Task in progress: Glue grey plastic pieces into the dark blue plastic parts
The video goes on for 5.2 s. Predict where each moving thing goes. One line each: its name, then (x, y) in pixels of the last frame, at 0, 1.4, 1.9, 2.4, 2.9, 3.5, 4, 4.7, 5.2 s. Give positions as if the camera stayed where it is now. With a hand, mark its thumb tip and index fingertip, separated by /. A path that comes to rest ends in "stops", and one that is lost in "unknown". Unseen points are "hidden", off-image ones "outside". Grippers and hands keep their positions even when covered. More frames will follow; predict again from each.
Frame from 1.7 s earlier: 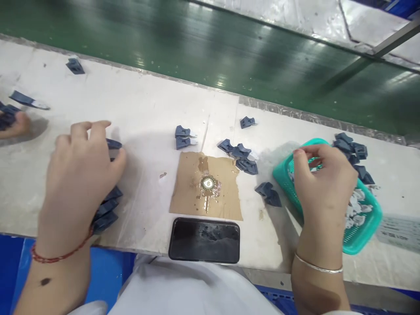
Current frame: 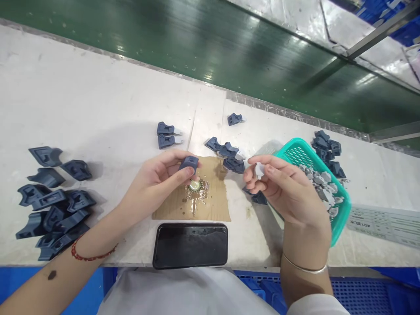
dark blue plastic part: (189, 164) (191, 168) (200, 182) (199, 184) (199, 184) (172, 142) (178, 146) stops
small grey plastic piece: (259, 171) (215, 177) (215, 178) (211, 180) (212, 180) hidden hidden hidden hidden
dark blue plastic part: (77, 170) (77, 170) (77, 170) (77, 170) (77, 170) (77, 170) (79, 170) (82, 171) (163, 169)
small grey plastic piece: hidden hidden hidden hidden hidden hidden hidden (286, 161) (245, 174)
left hand: (195, 168)/(201, 164) (194, 175)/(201, 164) (203, 187)/(209, 183) (201, 188)/(205, 185) (202, 188)/(205, 187) (172, 155)/(178, 139) (110, 146)/(95, 130) (95, 158)/(95, 156) (171, 149)/(164, 149)
right hand: (261, 165)/(248, 165) (217, 177)/(217, 175) (217, 178)/(218, 176) (208, 182)/(210, 180) (212, 182)/(209, 177) (277, 168)/(274, 166) (273, 172)/(271, 176) (290, 157)/(285, 155) (248, 168)/(245, 171)

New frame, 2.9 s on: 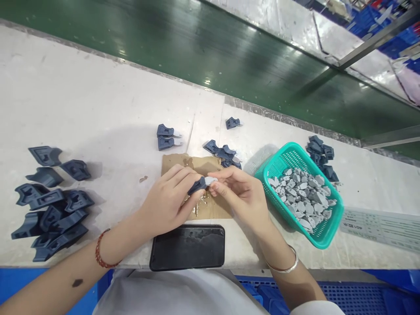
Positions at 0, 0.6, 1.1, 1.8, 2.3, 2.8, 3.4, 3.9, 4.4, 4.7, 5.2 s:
dark blue plastic part: (198, 185) (172, 144) (178, 149) stops
dark blue plastic part: (76, 170) (76, 170) (79, 170) (82, 171) (163, 170) (178, 162) (183, 166) (196, 177) (191, 177) (195, 185) (197, 183)
small grey plastic piece: hidden hidden hidden (281, 163) (242, 176) (197, 187) (205, 182) (221, 178) (227, 174) (238, 183) (228, 186)
left hand: (200, 189)/(203, 188) (171, 157)/(178, 141) (111, 147)/(96, 131) (96, 158)/(95, 156) (171, 150)/(164, 150) (185, 160)/(187, 154) (194, 173)/(194, 156) (203, 187)/(206, 170) (200, 180)/(203, 172) (203, 188)/(202, 182) (204, 185)/(211, 179)
right hand: (211, 183)/(208, 179) (273, 171)/(270, 169) (269, 174)/(268, 178) (285, 160)/(280, 158) (245, 170)/(242, 173) (198, 189)/(201, 198) (207, 180)/(210, 189) (229, 175)/(228, 177) (233, 171)/(232, 174) (242, 178)/(239, 180) (235, 181)/(233, 183)

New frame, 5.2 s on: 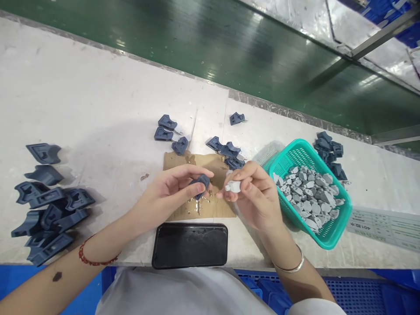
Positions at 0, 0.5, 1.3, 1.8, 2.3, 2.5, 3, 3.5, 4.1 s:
dark blue plastic part: (200, 184) (204, 191) (202, 187) (151, 158) (141, 151) stops
small grey plastic piece: (233, 186) (221, 189) (217, 188) (163, 158) (158, 155) stops
dark blue plastic part: (44, 153) (44, 153) (44, 153) (44, 153) (44, 153) (44, 153) (59, 137) (139, 120) (186, 165)
small grey plastic piece: hidden hidden hidden hidden hidden (289, 166) (271, 173) (213, 188) (194, 187)
left hand: (208, 184)/(215, 179) (213, 192)/(214, 187) (212, 187)/(215, 186) (170, 156)/(164, 158) (148, 139)/(128, 117) (83, 136)/(53, 118) (80, 141)/(68, 137) (153, 135)/(144, 106) (198, 175)/(191, 159)
right hand: (241, 182)/(238, 183) (225, 189)/(227, 187) (220, 190)/(221, 191) (274, 179)/(274, 184) (280, 170)/(279, 174) (292, 160)/(284, 164) (276, 172)/(261, 166) (213, 179)/(216, 189) (199, 187)/(202, 197)

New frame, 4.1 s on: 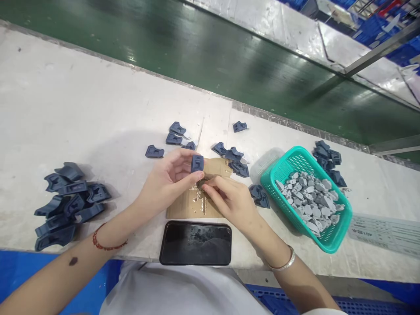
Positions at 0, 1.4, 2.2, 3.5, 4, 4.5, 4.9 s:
dark blue plastic part: (197, 164) (202, 173) (208, 185) (210, 188) (210, 191) (193, 174) (193, 169)
small grey plastic piece: (201, 186) (216, 182) (224, 182) (221, 186) (220, 189) (201, 177) (192, 156)
left hand: (207, 173)/(200, 160) (210, 181)/(204, 172) (210, 192)/(220, 182) (211, 193)/(222, 187) (210, 195)/(225, 189) (205, 179)/(202, 176) (200, 168)/(197, 170)
right hand: (205, 186)/(208, 196) (217, 176)/(218, 185) (227, 171)/(229, 186) (225, 177)/(227, 198) (222, 179)/(222, 199) (280, 181)/(275, 180) (282, 179)/(274, 175)

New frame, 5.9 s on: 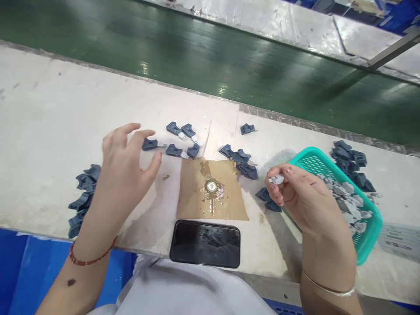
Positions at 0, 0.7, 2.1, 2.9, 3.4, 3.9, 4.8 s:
dark blue plastic part: (93, 172) (89, 170) (205, 164) (211, 175) (216, 183) (215, 184) (213, 181)
small grey plastic piece: (277, 179) (235, 186) (221, 184) (237, 177) (232, 181) (229, 183) (226, 182)
left hand: (161, 154)/(156, 138) (102, 168)/(97, 172) (210, 167)/(209, 159) (219, 178)/(214, 176) (221, 190)/(222, 181) (222, 191)/(221, 183) (222, 186)/(222, 181)
right hand: (282, 167)/(268, 179) (233, 175)/(239, 189) (221, 177)/(225, 188) (238, 168)/(237, 175) (235, 172)/(238, 186) (231, 176)/(232, 186) (228, 182)/(232, 195)

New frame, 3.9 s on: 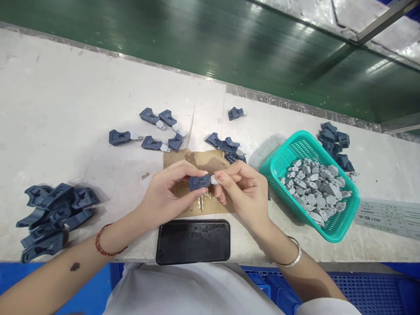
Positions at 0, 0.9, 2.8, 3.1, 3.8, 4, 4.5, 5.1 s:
dark blue plastic part: (199, 182) (197, 178) (160, 131) stops
small grey plastic piece: (215, 179) (212, 177) (171, 124) stops
dark blue plastic part: (57, 194) (57, 194) (43, 196) (104, 171) (181, 162) (178, 159) (179, 165) (198, 184)
small grey plastic piece: hidden hidden (281, 165) (250, 173) (198, 180) (189, 182) (206, 180) (219, 178)
left hand: (207, 188)/(206, 179) (207, 183)/(207, 177) (63, 183)/(67, 183) (108, 168)/(104, 156) (187, 164)/(186, 156) (184, 161)/(180, 155) (186, 163)/(188, 160) (201, 185)/(207, 190)
right hand: (216, 172)/(218, 183) (213, 178)/(219, 191) (283, 160)/(278, 164) (252, 169)/(242, 164) (200, 180)/(209, 191) (193, 183)/(202, 194) (202, 172)/(208, 183) (221, 166)/(225, 184)

